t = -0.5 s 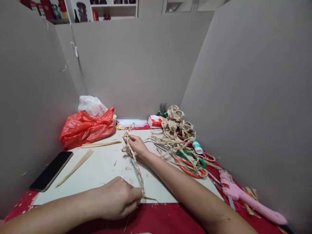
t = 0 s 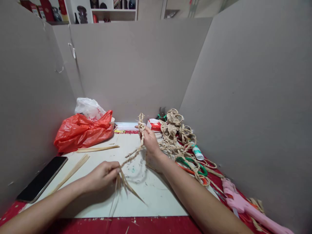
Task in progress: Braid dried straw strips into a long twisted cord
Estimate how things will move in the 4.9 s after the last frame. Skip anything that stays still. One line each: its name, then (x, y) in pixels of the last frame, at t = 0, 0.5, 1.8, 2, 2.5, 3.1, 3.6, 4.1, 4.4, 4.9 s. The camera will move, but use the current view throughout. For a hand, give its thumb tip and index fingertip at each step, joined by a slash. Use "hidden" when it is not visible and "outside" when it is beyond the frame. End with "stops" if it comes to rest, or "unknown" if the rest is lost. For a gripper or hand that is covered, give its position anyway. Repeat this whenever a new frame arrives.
braided straw cord: (141, 140) (124, 136) (123, 143) (124, 145) (124, 147) (139, 144) (152, 128) (129, 136) (130, 143) (130, 143)
left hand: (121, 170)/(114, 177) (105, 139)/(108, 144) (120, 145)/(121, 151) (122, 147)/(123, 152) (119, 142)/(119, 149) (108, 132)/(106, 139) (113, 137)/(115, 141) (122, 143)/(121, 150) (129, 152)/(127, 159) (131, 151)/(131, 160)
right hand: (139, 129)/(134, 127) (133, 140)/(127, 135) (123, 157)/(125, 158) (123, 158)/(122, 159) (128, 153)/(129, 153) (159, 129)/(161, 129) (201, 121)/(202, 120) (136, 139)/(132, 132) (135, 141)/(134, 142) (133, 143)/(135, 140)

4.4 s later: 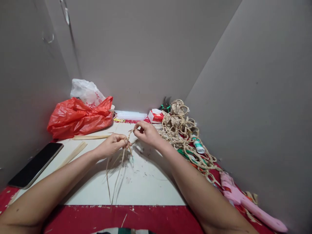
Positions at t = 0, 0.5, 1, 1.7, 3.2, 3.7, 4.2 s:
braided straw cord: (131, 133) (131, 133) (131, 136) (128, 138) (133, 141) (133, 137) (133, 134)
left hand: (130, 142)/(128, 150) (132, 142)/(131, 151) (125, 144)/(127, 147) (127, 148)/(128, 147) (127, 150)/(127, 152) (127, 144)/(127, 151) (128, 145)/(126, 151)
right hand: (136, 132)/(135, 132) (135, 133)/(137, 130) (132, 132)/(135, 133) (127, 138)/(128, 138) (136, 141)/(136, 142) (138, 131)/(137, 132) (135, 128)/(138, 131)

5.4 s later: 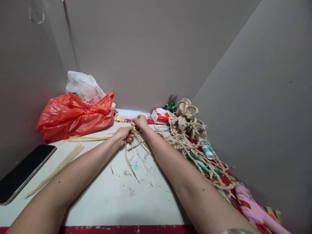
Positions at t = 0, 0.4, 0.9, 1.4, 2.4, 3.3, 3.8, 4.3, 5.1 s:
right hand: (133, 121)/(133, 121) (136, 123)/(136, 124) (133, 131)/(137, 138) (134, 134)/(132, 139) (136, 134)/(139, 137) (138, 136)/(140, 138) (134, 140)/(132, 141) (138, 126)/(139, 133) (135, 136)/(137, 141)

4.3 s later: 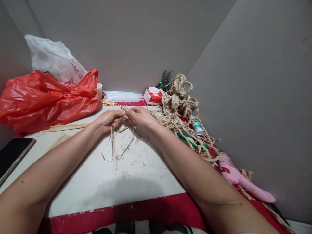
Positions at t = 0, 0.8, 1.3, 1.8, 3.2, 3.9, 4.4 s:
wide dried straw strip: (58, 141) (58, 141) (58, 141) (58, 141) (102, 146) (118, 143) (123, 141)
left hand: (126, 115)/(126, 117) (127, 123)/(126, 124) (126, 122)/(124, 126) (140, 152)/(136, 153) (116, 125)/(114, 121) (122, 124)/(119, 122) (122, 122)/(117, 122)
right hand: (127, 109)/(128, 117) (124, 121)/(127, 125) (124, 119)/(130, 121) (125, 119)/(126, 121) (122, 121)/(124, 124) (120, 121)/(130, 122) (121, 121)/(130, 122)

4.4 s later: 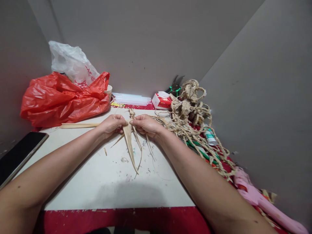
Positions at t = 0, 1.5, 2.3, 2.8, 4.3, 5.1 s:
wide dried straw strip: (129, 143) (137, 146) (142, 144) (141, 135) (125, 137) (135, 137)
left hand: (129, 124)/(124, 123) (95, 117)/(93, 112) (135, 125)/(135, 122) (129, 122)/(132, 121) (130, 112)/(125, 109) (137, 119)/(131, 120)
right hand: (129, 123)/(137, 124) (129, 123)/(139, 123) (132, 121)/(140, 122) (133, 123)/(132, 125) (133, 124)/(133, 127) (135, 121)/(143, 121)

